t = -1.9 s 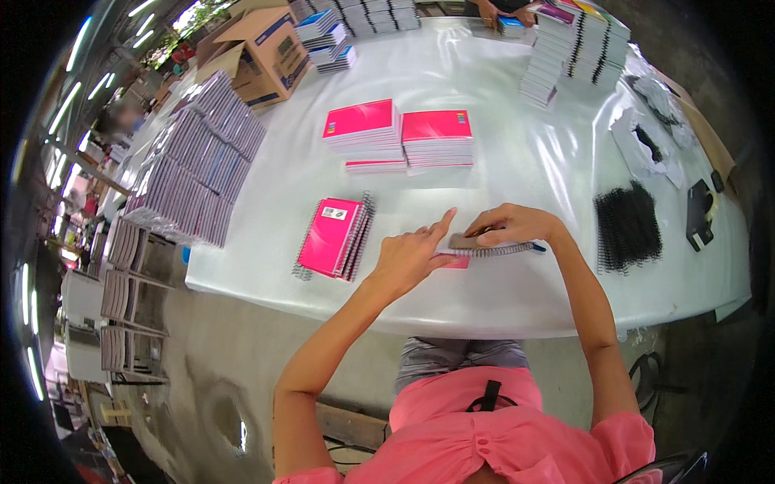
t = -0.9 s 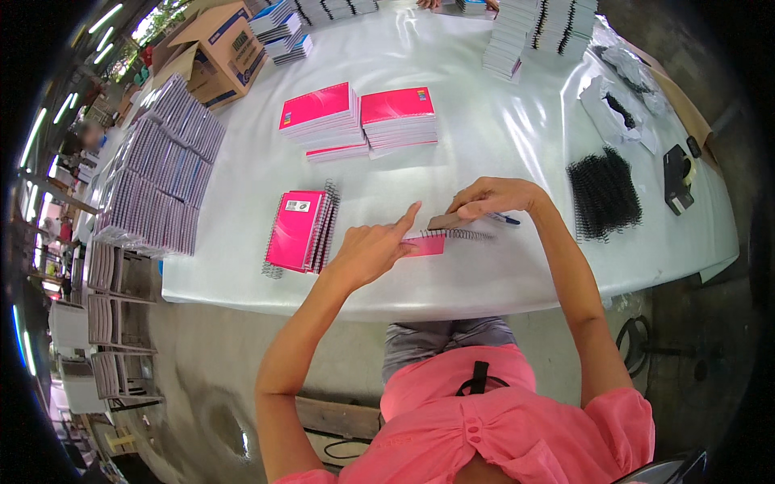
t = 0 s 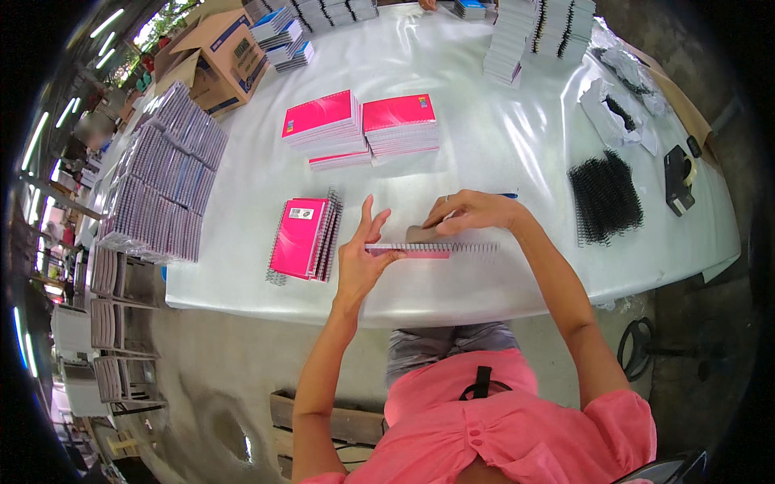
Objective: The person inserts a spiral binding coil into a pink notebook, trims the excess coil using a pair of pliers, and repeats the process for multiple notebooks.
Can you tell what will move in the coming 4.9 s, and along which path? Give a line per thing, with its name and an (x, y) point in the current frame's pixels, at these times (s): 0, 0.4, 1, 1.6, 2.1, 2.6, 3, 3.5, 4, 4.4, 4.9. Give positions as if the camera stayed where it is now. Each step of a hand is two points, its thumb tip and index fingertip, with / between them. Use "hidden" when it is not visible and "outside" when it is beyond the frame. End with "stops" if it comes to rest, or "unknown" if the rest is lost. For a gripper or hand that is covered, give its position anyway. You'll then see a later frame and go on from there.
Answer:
brown rubber pad: (423, 234) (414, 231) (457, 187) (513, 169) stops
blue-handled pliers: (505, 196) (505, 196) (505, 196) (482, 204) (423, 251) (403, 258) (479, 207) (494, 207) stops
pink notebook: (412, 252) (414, 250) (412, 251) (416, 243) (389, 209) (379, 211) (303, 228) (302, 230) (296, 234) stops
pink notebook: (398, 111) (398, 111) (398, 111) (398, 111) (398, 111) (398, 111) (398, 111) (402, 108) (397, 127) (452, 242) (439, 247)
black spiral coil: (436, 247) (426, 246) (422, 248) (419, 229) (395, 207) (385, 210) (322, 232) stops
left hand: (409, 256)/(370, 195) (405, 251)/(369, 198) (392, 254)/(385, 211) (399, 250)/(397, 220) (396, 236)/(379, 200) (387, 234)/(371, 200) (323, 278)/(310, 227) (319, 270)/(299, 227) (399, 188)/(361, 167) (428, 256)/(433, 214) (454, 256)/(412, 196)
right hand: (445, 235)/(432, 229) (439, 230)/(425, 225) (468, 201)/(464, 186) (493, 220)/(491, 197) (425, 268)/(420, 238) (420, 265)/(411, 263) (484, 214)/(485, 194) (418, 106)/(438, 101) (427, 146)/(430, 147) (460, 239)/(468, 222) (438, 255)/(441, 240)

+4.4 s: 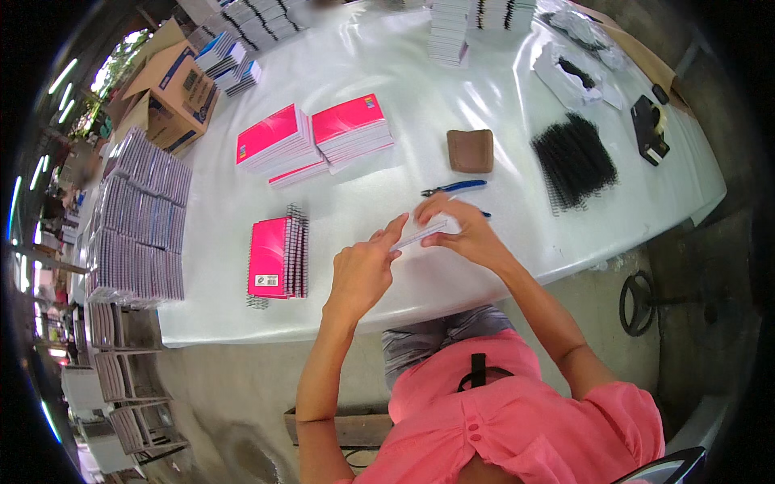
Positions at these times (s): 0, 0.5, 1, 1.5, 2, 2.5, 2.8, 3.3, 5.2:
brown rubber pad: (470, 150) (470, 150) (470, 150) (470, 150) (470, 150) (470, 150) (470, 150) (439, 184) (365, 229)
pink notebook: (418, 236) (409, 243) (418, 243) (415, 242) (413, 241) (409, 242) (397, 248) (403, 251) (385, 252)
black spiral coil: hidden hidden hidden (549, 186) (469, 213) (441, 224) (437, 237) (460, 238) (387, 247)
left hand: (397, 255)/(393, 212) (420, 251)/(365, 199) (413, 242)/(413, 204) (413, 240)/(409, 201) (415, 239)/(413, 198) (415, 240)/(411, 198) (425, 249)/(424, 209) (417, 259)/(398, 199) (376, 254)/(333, 204)
right hand: (425, 232)/(430, 213) (408, 252)/(409, 236) (536, 143)/(538, 137) (526, 142)/(523, 141) (441, 221)/(437, 224) (434, 236)/(434, 224) (431, 248)/(434, 236) (455, 189)/(443, 184) (390, 226)/(380, 222)

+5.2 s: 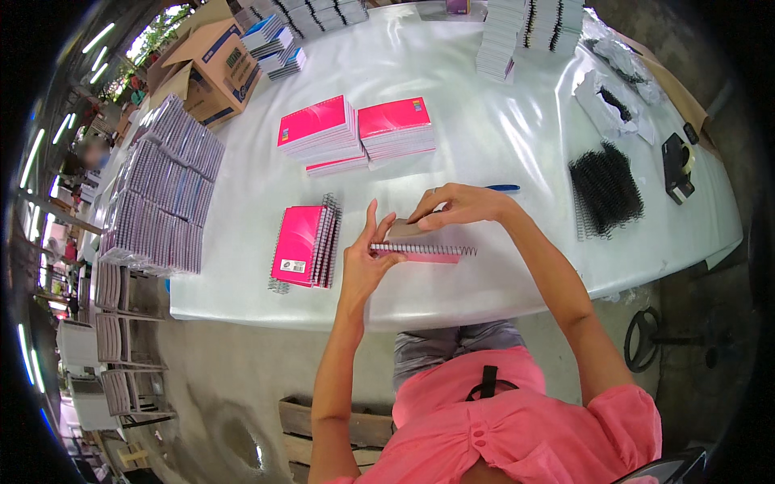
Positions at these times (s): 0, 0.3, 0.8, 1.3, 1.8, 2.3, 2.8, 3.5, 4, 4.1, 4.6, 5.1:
brown rubber pad: (406, 229) (507, 153) (511, 161) stops
blue-handled pliers: (496, 189) (496, 189) (489, 197) (419, 253) (439, 233) (462, 221) stops
pink notebook: (419, 254) (418, 253) (414, 238) (386, 201) (382, 199) (281, 224) (298, 244) stops
pink notebook: (392, 116) (392, 116) (392, 116) (392, 116) (392, 116) (392, 116) (392, 116) (395, 146) (435, 246) stops
black spiral coil: (424, 249) (422, 248) (413, 222) (394, 204) (391, 197) (256, 235) (275, 248) stops
black spiral coil: hidden hidden hidden hidden hidden hidden hidden hidden hidden hidden (580, 202) (462, 266)
left hand: (408, 255)/(372, 200) (402, 261)/(397, 213) (400, 251)/(395, 218) (384, 234)/(378, 196) (380, 234)/(367, 192) (229, 217)/(253, 191) (291, 232)/(283, 207) (372, 179)/(345, 165) (428, 250)/(442, 217) (429, 255)/(439, 218) (436, 247)/(440, 216) (436, 249)/(439, 214)
right hand: (428, 229)/(417, 224) (503, 177)/(506, 163) (490, 218)/(491, 191) (430, 274)/(422, 238) (447, 245)/(441, 229) (297, 255)/(282, 236) (418, 112)/(427, 107) (427, 163)/(432, 166) (571, 181)/(581, 175) (575, 177)/(582, 173) (578, 177)/(579, 172) (480, 276)/(450, 234)

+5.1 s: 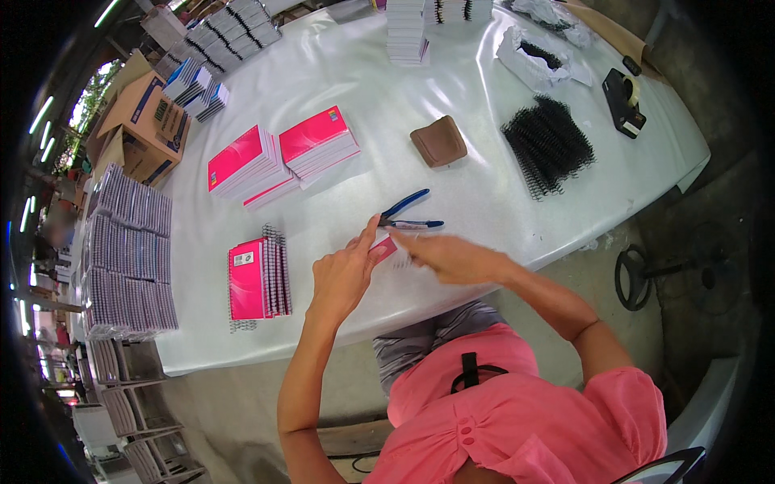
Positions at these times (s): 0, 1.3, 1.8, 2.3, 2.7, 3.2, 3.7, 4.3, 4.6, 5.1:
brown rubber pad: (438, 142) (438, 142) (387, 228) (370, 214) (363, 219) (350, 211) (351, 207) (344, 212) (363, 188) (401, 152)
blue-handled pliers: (403, 215) (403, 215) (403, 215) (403, 215) (403, 215) (403, 215) (403, 215) (403, 215) (403, 215) (412, 194)
pink notebook: (379, 250) (377, 261) (363, 252) (364, 246) (357, 242) (345, 243) (352, 233) (358, 234) (358, 237) (336, 220)
black spiral coil: (412, 260) (436, 247) (411, 232) (412, 220) (386, 225) (373, 215) (365, 218) (355, 224) (360, 230) (334, 214)
left hand: (381, 250)/(375, 215) (393, 263)/(393, 234) (378, 262)/(351, 208) (366, 248)/(329, 194) (364, 245)/(324, 191) (345, 245)/(292, 197) (349, 238)/(290, 207) (347, 238)/(292, 210) (342, 245)/(313, 211) (333, 237)/(310, 210)
right hand: (433, 266)/(392, 232) (419, 229)/(410, 219) (404, 223)/(393, 219) (382, 213)/(372, 212) (377, 217)/(372, 215) (358, 203)/(346, 206) (358, 192)/(349, 200) (346, 203)/(343, 210) (368, 193)/(370, 185) (424, 208)/(420, 184)

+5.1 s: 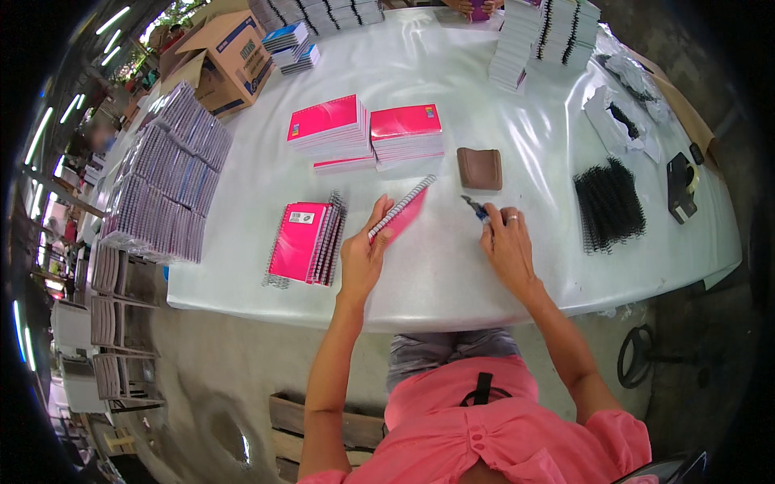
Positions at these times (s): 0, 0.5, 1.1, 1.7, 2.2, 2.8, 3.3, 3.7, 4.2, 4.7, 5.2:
blue-handled pliers: (478, 211) (414, 257) (466, 214) (476, 214) stops
pink notebook: (403, 212) (389, 208) (288, 214) (297, 238) stops
pink notebook: (404, 121) (404, 121) (404, 121) (404, 121) (410, 116) (425, 217) (430, 252) stops
black spiral coil: (402, 206) (395, 207) (300, 212) (316, 240) stops
black spiral coil: hidden hidden hidden hidden hidden hidden (579, 215) (578, 217) (480, 230) (473, 230) (473, 223)
left hand: (396, 228)/(380, 195) (392, 238)/(378, 200) (307, 241)/(286, 204) (311, 285)/(306, 246) (325, 258)/(307, 216) (418, 221)/(418, 185) (429, 250)/(435, 217) stops
right hand: (484, 227)/(487, 204) (424, 267)/(418, 240) (473, 224)/(473, 203) (458, 165)/(460, 143) (426, 115)/(446, 113) (541, 187)/(557, 180) (581, 183)/(584, 181) (574, 182)/(571, 171) (468, 236)/(464, 225) (464, 241)/(457, 233) (469, 228)/(461, 221)

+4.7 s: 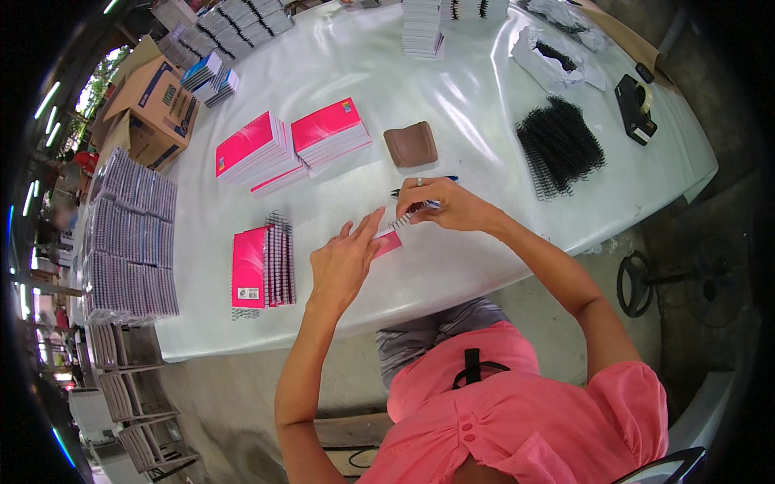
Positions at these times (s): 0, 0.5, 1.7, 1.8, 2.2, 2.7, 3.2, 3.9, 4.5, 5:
brown rubber pad: (411, 145) (411, 145) (411, 145) (411, 145) (411, 145) (411, 145) (411, 145) (411, 145) (400, 229) (382, 196)
blue-handled pliers: (412, 191) (412, 191) (412, 191) (412, 191) (412, 191) (446, 169) (406, 239) (484, 165) (508, 166) (508, 166)
pink notebook: (383, 244) (381, 245) (370, 250) (370, 250) (373, 249) (372, 247) (372, 248) (379, 254) (370, 252) (362, 231)
black spiral coil: (419, 209) (417, 202) (434, 219) (430, 217) (414, 230) (420, 221) (422, 214) (436, 241) (425, 233) (413, 198)
left hand: (386, 243)/(379, 210) (386, 242)/(382, 207) (394, 243)/(387, 202) (392, 244)/(386, 205) (394, 247)/(388, 216) (401, 243)/(390, 202) (390, 240)/(384, 205) (406, 254)/(402, 218) (384, 262)/(358, 199) (371, 235)/(346, 171)
right hand: (413, 222)/(403, 217) (415, 209)/(403, 203) (409, 239)/(404, 225) (399, 238)/(394, 225) (407, 236)/(399, 221) (448, 195)/(456, 165) (414, 259)/(430, 230) (484, 174)/(496, 156) (403, 226)/(391, 222) (392, 200)/(379, 189)

